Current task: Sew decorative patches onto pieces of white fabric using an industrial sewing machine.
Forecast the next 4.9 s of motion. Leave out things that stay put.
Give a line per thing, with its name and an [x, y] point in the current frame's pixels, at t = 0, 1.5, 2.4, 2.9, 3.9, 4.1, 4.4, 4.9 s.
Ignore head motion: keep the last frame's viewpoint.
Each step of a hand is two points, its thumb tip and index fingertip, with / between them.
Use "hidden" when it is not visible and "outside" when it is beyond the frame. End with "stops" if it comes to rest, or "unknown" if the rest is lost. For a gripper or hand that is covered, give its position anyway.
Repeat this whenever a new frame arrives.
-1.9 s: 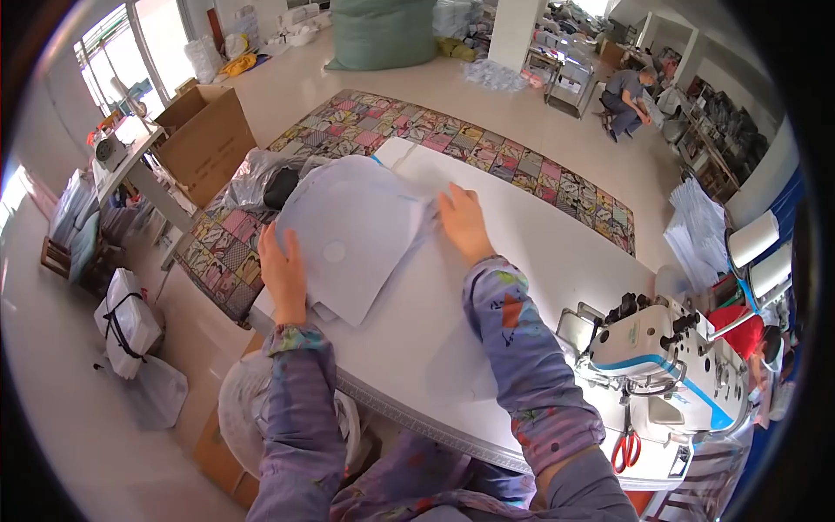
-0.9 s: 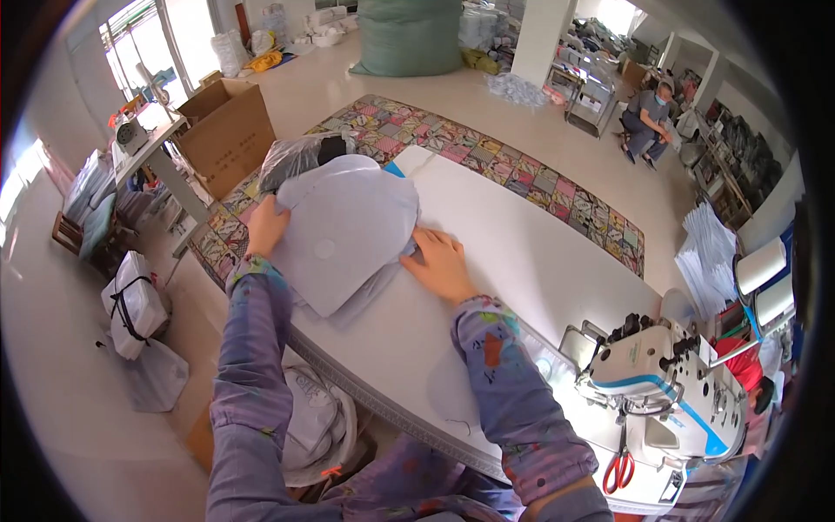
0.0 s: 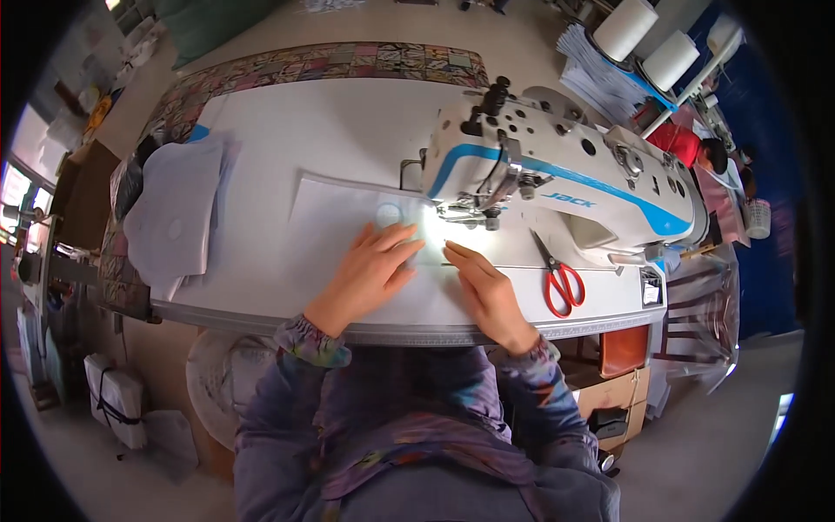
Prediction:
translucent white sheet with round patch: [352, 235] [364, 191] [381, 234] [380, 196] [371, 223] [371, 206] [370, 181] [368, 163]
left hand: [410, 271]/[420, 242] [402, 240]/[422, 235] [418, 290]/[426, 255] [394, 255]/[418, 250] [400, 287]/[429, 273] [392, 270]/[427, 269] [390, 241]/[424, 243] [237, 202]/[232, 197]
right hand: [464, 278]/[449, 251] [453, 268]/[433, 236] [455, 270]/[439, 245] [453, 273]/[434, 247] [461, 268]/[445, 250] [467, 266]/[453, 257] [473, 263]/[457, 257] [482, 261]/[467, 255]

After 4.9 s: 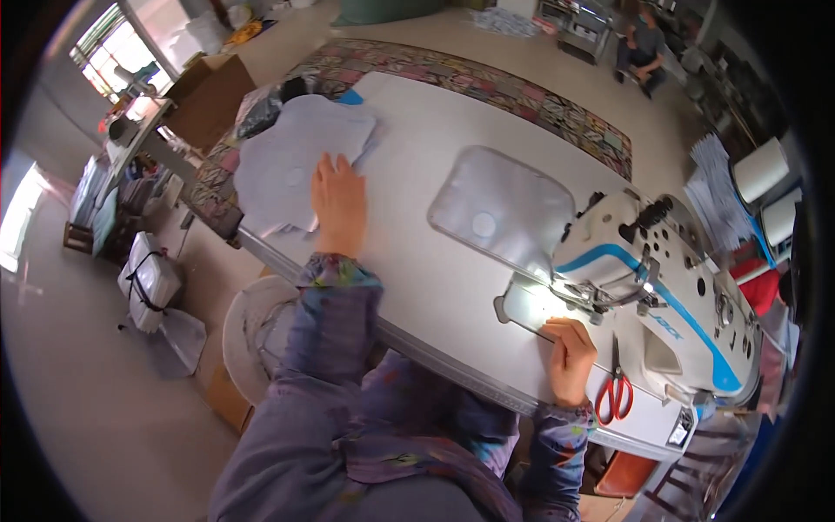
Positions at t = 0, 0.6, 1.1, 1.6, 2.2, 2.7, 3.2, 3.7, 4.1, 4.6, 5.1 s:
red-handled scissors: [614, 385] [614, 385] [614, 385] [614, 385] [614, 385] [614, 385] [614, 385] [614, 385] [609, 379] [433, 296] [475, 335]
translucent white sheet with round patch: [501, 209] [501, 209] [501, 209] [501, 209] [501, 209] [501, 209] [501, 209] [501, 209] [473, 150] [425, 167] [401, 211]
translucent white sheet with round patch: hidden [374, 228] [467, 324] [475, 311] [494, 271] [507, 233] [513, 214] [488, 242] [466, 295] stops
left hand: [363, 181]/[361, 175] [425, 275]/[432, 263] [517, 317]/[533, 300] [524, 308]/[539, 292] [504, 354]/[515, 342] [497, 315]/[518, 319] [512, 289]/[533, 285] [519, 314]/[528, 306] [491, 210]/[501, 211] [417, 204]/[410, 209] [354, 292]/[376, 261]
right hand: [561, 340]/[551, 329] [502, 335]/[512, 298] [520, 332]/[531, 309] [520, 334]/[534, 308] [522, 330]/[533, 306] [529, 314]/[534, 296] [529, 311]/[535, 294] [555, 337]/[559, 321] [608, 401]/[625, 380] [435, 306]/[422, 282] [460, 345]/[471, 319]

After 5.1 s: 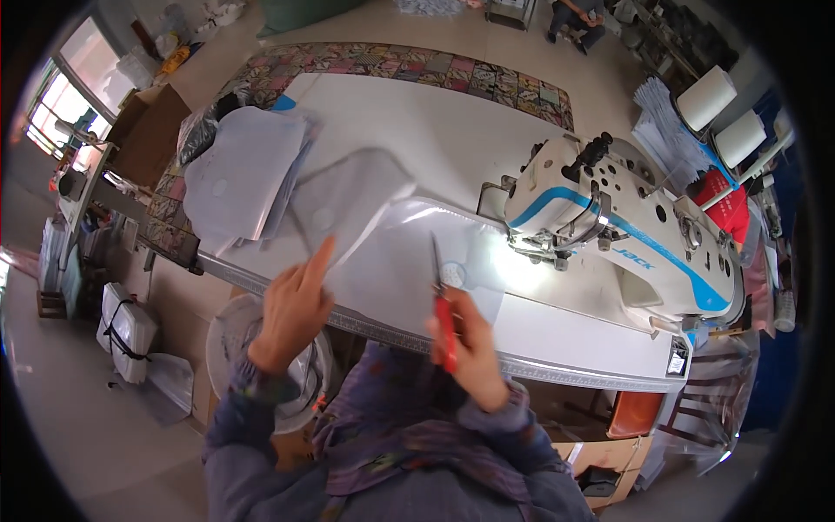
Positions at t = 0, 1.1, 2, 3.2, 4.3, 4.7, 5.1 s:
red-handled scissors: [444, 307] [593, 317] stops
translucent white sheet with round patch: [347, 202] [283, 360] hidden hidden hidden hidden hidden
translucent white sheet with round patch: [424, 268] [422, 265] [440, 230] [453, 252] [442, 216] [451, 226] [459, 194]
left hand: [319, 291]/[334, 256] [266, 361]/[251, 353] [438, 286]/[455, 275] [461, 308]/[475, 278] [451, 291]/[479, 272] [456, 308]/[483, 302] [464, 268]/[490, 269]
right hand: [432, 320]/[437, 293] [513, 302]/[515, 278] [488, 299]/[494, 268] [502, 297]/[494, 265] [501, 296]/[493, 264] [518, 296]/[507, 284] [528, 296]/[515, 293]

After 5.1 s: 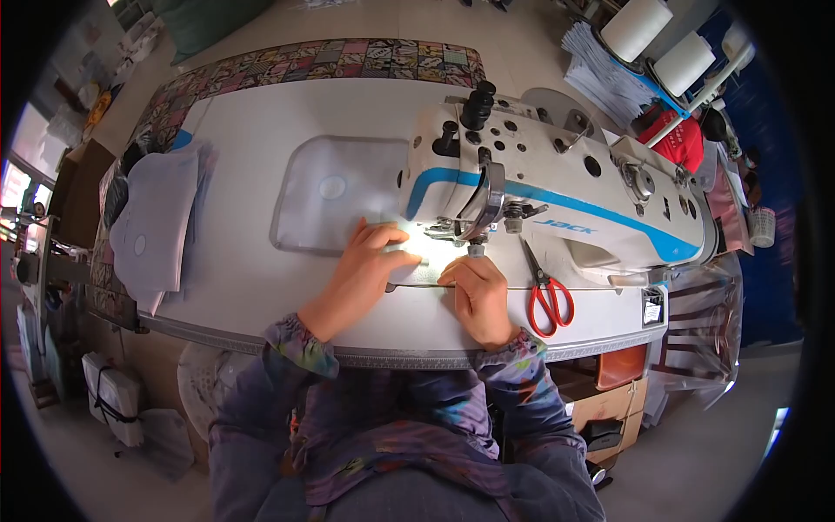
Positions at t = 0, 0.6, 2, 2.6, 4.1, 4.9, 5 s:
red-handled scissors: [544, 288] [544, 288] [544, 288] [544, 288] [544, 288] [399, 327] [330, 326]
translucent white sheet with round patch: [344, 196] [336, 165] [336, 165] [336, 165] [336, 165] [241, 161] [255, 171]
translucent white sheet with round patch: hidden hidden [345, 290] [350, 266] [336, 217] [326, 279] [326, 279]
left hand: [386, 266]/[414, 261] [191, 230]/[186, 227] [412, 264]/[415, 246] [401, 328]/[405, 315] [405, 266]/[413, 253] [246, 208]/[243, 205] [246, 213]/[245, 219]
right hand: [461, 282]/[446, 281] [469, 279]/[453, 279] [421, 292]/[422, 263] [423, 290]/[423, 264] [446, 281]/[446, 258] [412, 358]/[396, 310] [338, 348]/[320, 304]

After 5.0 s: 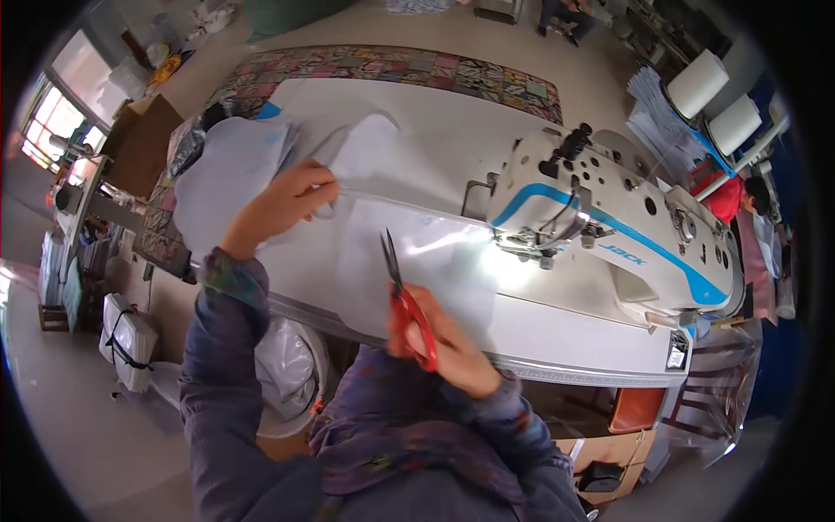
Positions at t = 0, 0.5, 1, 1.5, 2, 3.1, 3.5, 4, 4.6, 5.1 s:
red-handled scissors: [406, 307] [377, 273] [574, 303] [587, 299] stops
translucent white sheet with round patch: [355, 154] [307, 201] [259, 355] [276, 360] [276, 359] [247, 437] [247, 437] hidden hidden hidden
translucent white sheet with round patch: [417, 268] [417, 268] [417, 268] [417, 268] [417, 268] [417, 268] [417, 268] [414, 261] [413, 246] [418, 215]
left hand: [333, 191]/[328, 197] [341, 250]/[351, 227] [263, 380]/[263, 357] [314, 382]/[292, 368] [321, 376]/[300, 363] outside outside [422, 287]/[434, 254] [429, 300]/[447, 274] [427, 268]/[453, 268]
right hand: [406, 330]/[391, 288] [373, 275]/[372, 260] [563, 335]/[564, 312] [449, 459]/[442, 452] [419, 437]/[417, 425] outside outside [488, 295]/[481, 273] [493, 296]/[481, 266] [490, 295]/[482, 263]

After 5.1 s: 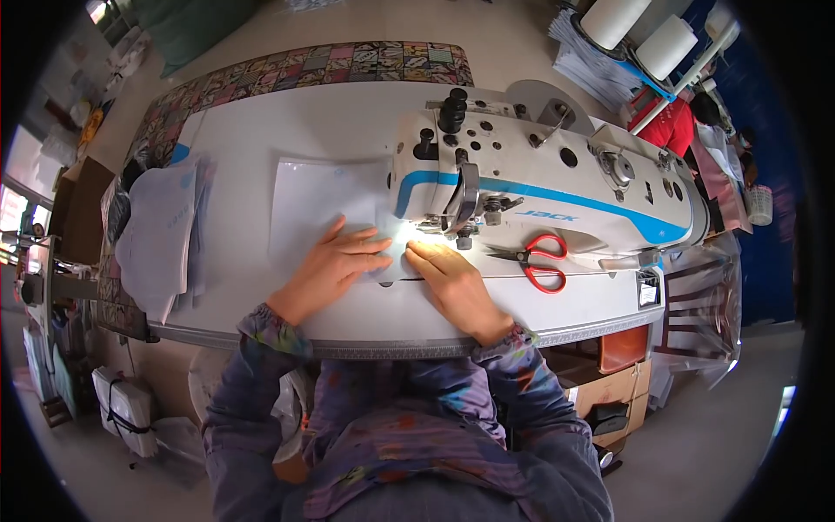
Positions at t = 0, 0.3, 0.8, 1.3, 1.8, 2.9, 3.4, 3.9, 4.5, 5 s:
red-handled scissors: [532, 260] [532, 260] [532, 260] [532, 260] [532, 260] [567, 266] [574, 280] stops
translucent white sheet with round patch: [337, 219] [332, 212] [334, 248] [351, 238] [346, 202] [338, 202] [341, 177] stops
translucent white sheet with round patch: hidden hidden hidden hidden hidden hidden hidden hidden [359, 323] [350, 306]
left hand: [361, 267]/[387, 261] [358, 257]/[389, 245] [384, 291]/[400, 264] [387, 293]/[399, 271] [363, 257]/[391, 247] [384, 265]/[412, 260] [328, 213]/[336, 203] [190, 251]/[188, 256] [402, 305]/[408, 290] [401, 271]/[411, 242]
right hand: [429, 280]/[412, 250] [425, 277]/[410, 249] [430, 281]/[411, 249] [431, 282]/[412, 253] [427, 279]/[410, 250] [553, 280]/[571, 260] [527, 288]/[533, 268] [504, 290]/[504, 269] [413, 285]/[413, 259] [414, 272]/[416, 245]

